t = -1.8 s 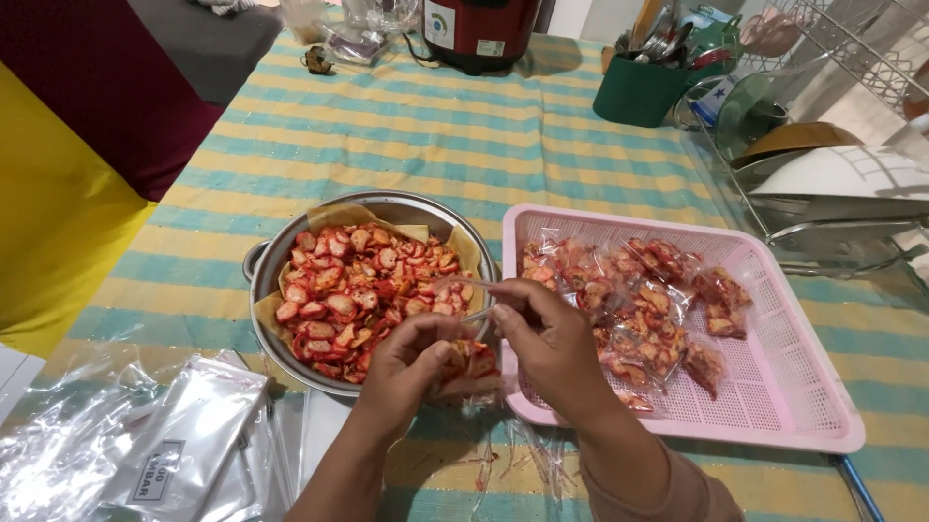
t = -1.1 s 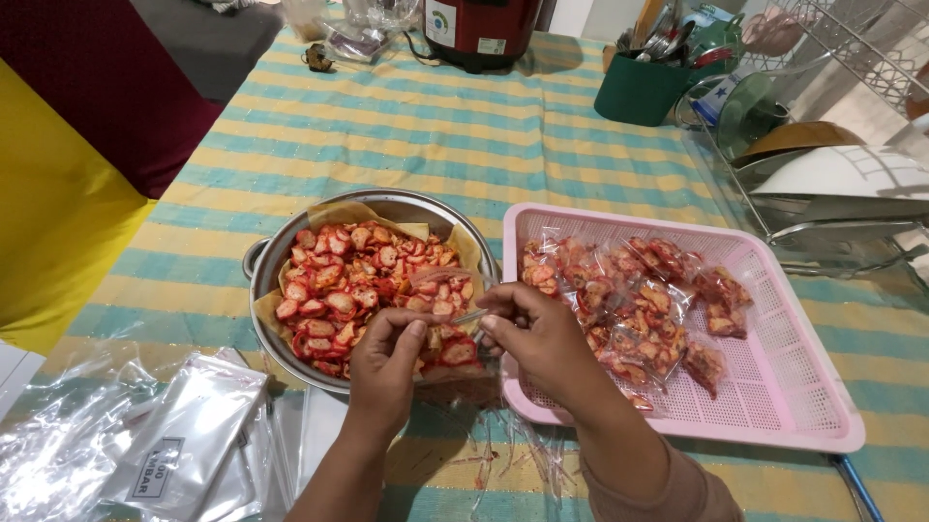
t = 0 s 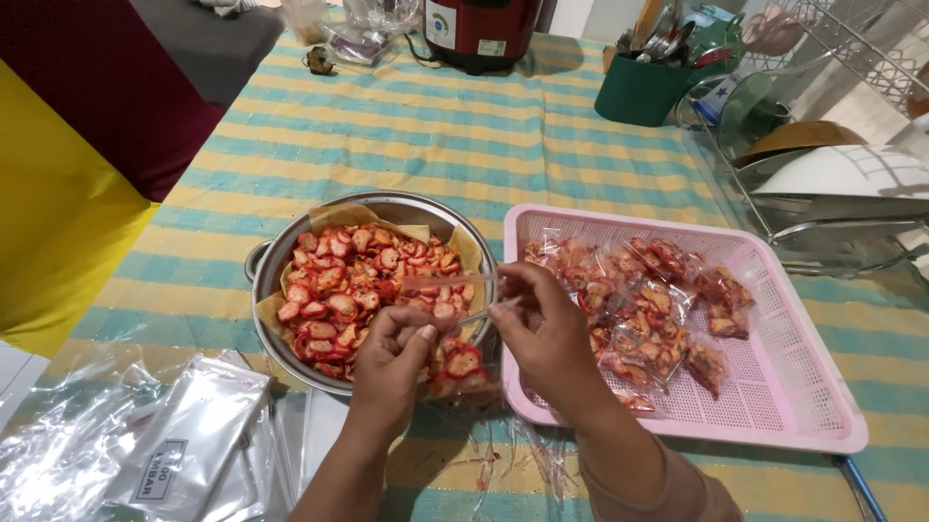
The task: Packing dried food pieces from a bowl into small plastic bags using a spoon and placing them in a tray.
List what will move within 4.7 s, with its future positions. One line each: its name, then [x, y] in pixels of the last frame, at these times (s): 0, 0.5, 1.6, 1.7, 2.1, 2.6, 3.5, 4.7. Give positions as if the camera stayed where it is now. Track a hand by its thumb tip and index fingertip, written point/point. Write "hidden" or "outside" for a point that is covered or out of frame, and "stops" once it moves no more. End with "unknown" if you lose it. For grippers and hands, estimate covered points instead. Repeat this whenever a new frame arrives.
small clear plastic bag of dried food: [456, 357] [480, 393] [467, 372] [461, 368] [453, 349] [463, 354] [466, 348] [467, 333]
left hand: [427, 330]/[431, 326] [467, 363]/[473, 313] [450, 343]/[452, 308] [439, 336]/[442, 314] [418, 323]/[427, 313] [419, 323]/[430, 323] [425, 335]/[433, 332] [455, 357]/[422, 287]
right hand: [492, 310]/[497, 272] [478, 324]/[475, 309] [588, 263]/[571, 262] [601, 258]/[599, 258] [476, 324]/[467, 306] [489, 314]/[479, 316] [506, 325]/[489, 328] [502, 312]/[484, 309]

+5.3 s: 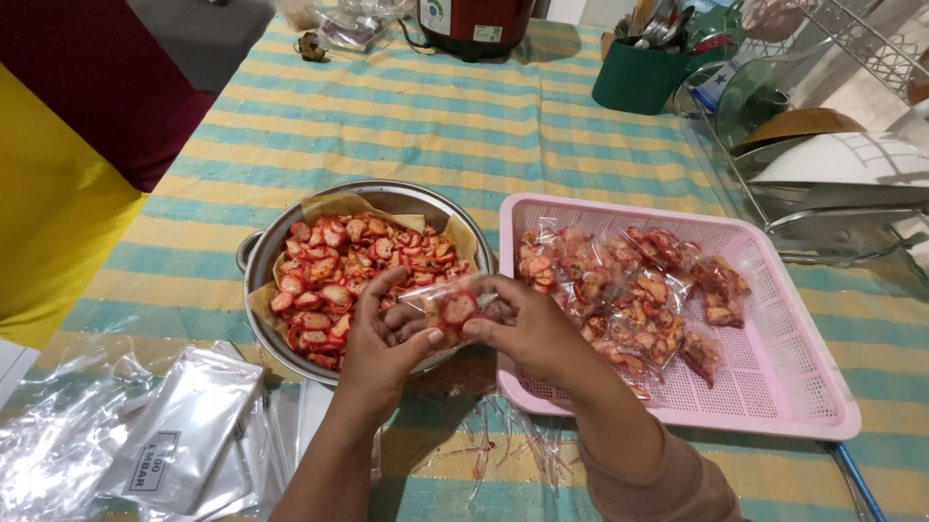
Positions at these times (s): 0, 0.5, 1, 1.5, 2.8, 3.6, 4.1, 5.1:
small clear plastic bag of dried food: [453, 312] [453, 310] [448, 305] [691, 243] [725, 321] stops
small clear plastic bag: hidden hidden hidden hidden [342, 439] [342, 439] [344, 430] [349, 415]
left hand: [447, 336]/[401, 268] [436, 339]/[397, 271] [420, 330]/[393, 276] [374, 307]/[353, 268] [209, 309]/[212, 284] [208, 312]/[211, 285] [233, 292]/[237, 280] [246, 285]/[267, 270]
right hand: [469, 329]/[468, 294] [484, 313]/[469, 284] [489, 304]/[466, 285] [739, 256]/[716, 231] [442, 421]/[401, 401] [393, 440]/[355, 433] [361, 461]/[371, 468] [357, 458]/[370, 450]

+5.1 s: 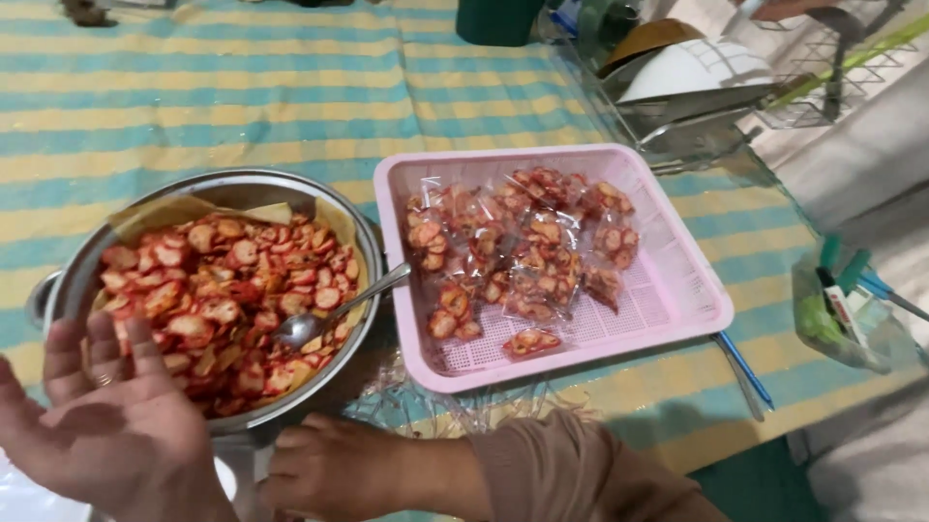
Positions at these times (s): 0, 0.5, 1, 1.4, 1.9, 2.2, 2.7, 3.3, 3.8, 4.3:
small clear plastic bag: [241, 471] [243, 503] [285, 333] [276, 363] [168, 356] [170, 346] [187, 337] [260, 314] [251, 338] [267, 356]
left hand: outside/[52, 340] outside [146, 340]/[193, 353] [253, 341]/[295, 322] [218, 331]/[220, 329] [213, 330]/[229, 332] [230, 335]/[239, 338] [263, 344]/[254, 292] [205, 332]/[221, 282] [222, 351]/[236, 294]
right hand: [268, 510]/[283, 496] [294, 471]/[286, 463] [369, 310]/[361, 302] [337, 355]/[324, 353] [362, 404]/[320, 382] [329, 472]/[354, 458] [325, 376]/[316, 339] [350, 343]/[323, 315] [310, 437]/[293, 370] [323, 368]/[288, 321]

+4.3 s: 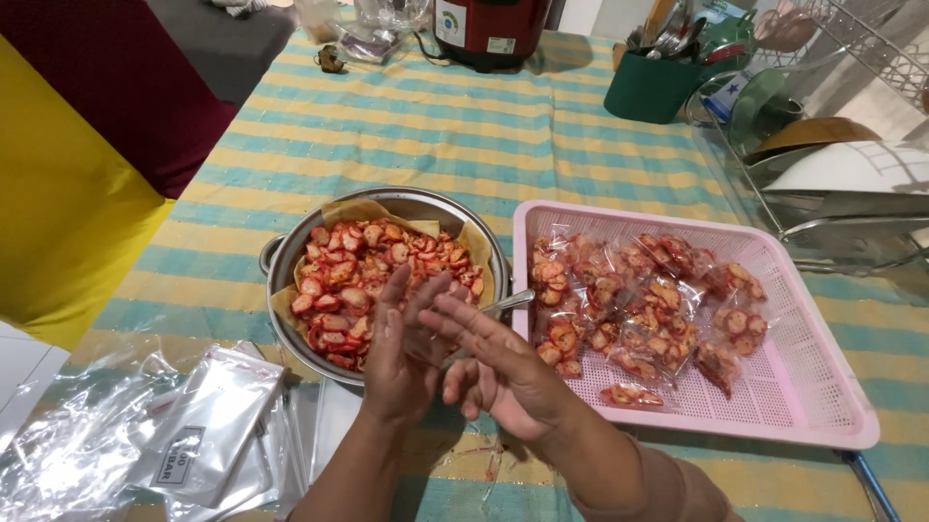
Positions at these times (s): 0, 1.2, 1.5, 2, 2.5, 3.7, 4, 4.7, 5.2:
small clear plastic bag: [427, 319] [435, 330] [427, 326] [354, 318] [353, 317] [348, 309] [346, 309] [396, 311] [410, 298]
metal spoon: [489, 307] [489, 307] [489, 307] [466, 315] [450, 327] [474, 312] [492, 308] [477, 303] [455, 286]
left hand: [390, 309]/[407, 271] [397, 311]/[407, 276] [411, 305]/[405, 283] [305, 299]/[303, 288] [305, 298]/[300, 287] [294, 298]/[290, 291] [295, 301]/[288, 293] [356, 304]/[345, 295] [363, 298]/[363, 281]
right hand: [467, 339]/[437, 302] [448, 379]/[406, 336] [448, 389]/[408, 323] [497, 317]/[506, 278] [483, 336]/[478, 330] [537, 313]/[519, 311] [566, 303]/[545, 302] [547, 311]/[527, 312] [510, 303]/[500, 293]

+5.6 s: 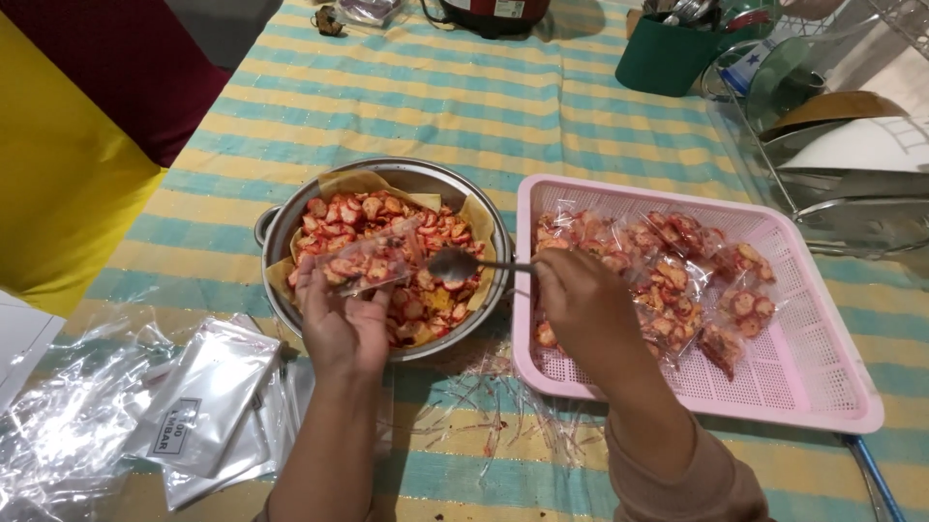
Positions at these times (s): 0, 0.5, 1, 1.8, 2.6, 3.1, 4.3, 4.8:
small clear plastic bag: [366, 262] [366, 263] [366, 262] [364, 263] [363, 262] [388, 268] [387, 271] [374, 270]
metal spoon: [489, 264] [464, 296] [464, 303] [462, 303] [489, 293] [516, 257] [454, 269] [474, 260]
left hand: [312, 274]/[308, 262] [311, 271]/[307, 258] [312, 272]/[307, 261] [309, 272]/[305, 260] [309, 273]/[304, 262] [327, 273]/[319, 259] [337, 279]/[324, 259] [323, 280]/[316, 252]
right hand: [538, 273]/[531, 267] [502, 297]/[493, 296] [503, 300]/[490, 298] [511, 296]/[496, 298] [552, 288]/[537, 287] [591, 262]/[577, 258] [528, 280]/[517, 275] [562, 270]/[545, 264]

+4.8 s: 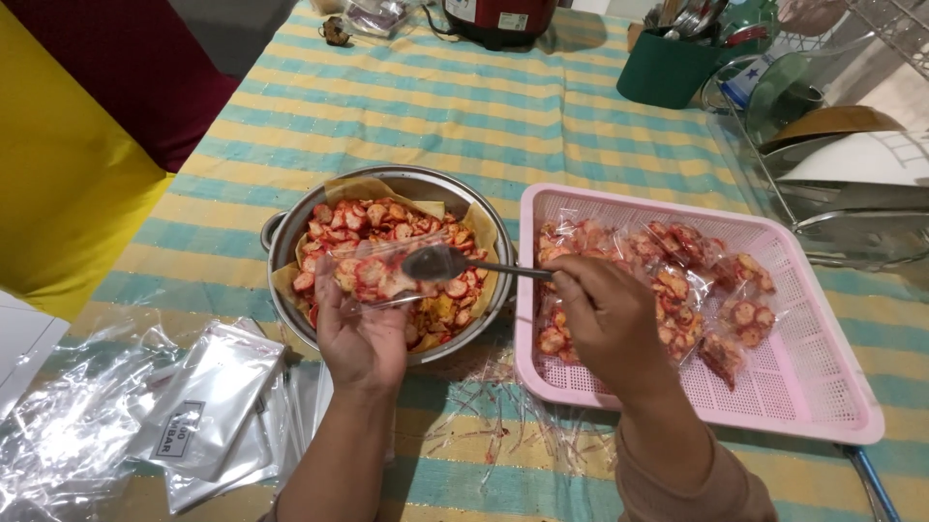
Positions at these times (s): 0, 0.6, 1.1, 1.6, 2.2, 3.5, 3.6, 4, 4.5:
small clear plastic bag: [377, 276] [382, 279] [384, 276] [359, 267] [429, 290] [461, 279] [422, 267] [355, 250] [363, 243]
metal spoon: [480, 265] [451, 269] [463, 260] [485, 294] [496, 297] [496, 297] [496, 297] [472, 305] [457, 307]
left hand: [328, 285]/[321, 257] [343, 279]/[338, 250] [346, 282]/[336, 256] [314, 277]/[300, 256] [382, 284]/[384, 251] [448, 307]/[444, 283] [413, 280]/[406, 263] [344, 268]/[336, 257] [360, 272]/[339, 255]
right hand: [563, 277]/[547, 271] [528, 290]/[514, 285] [538, 285]/[525, 278] [523, 297]/[513, 298] [518, 296]/[517, 235] [553, 267]/[528, 249] [514, 284]/[520, 247] [495, 331]/[503, 315] [496, 311]/[486, 312]

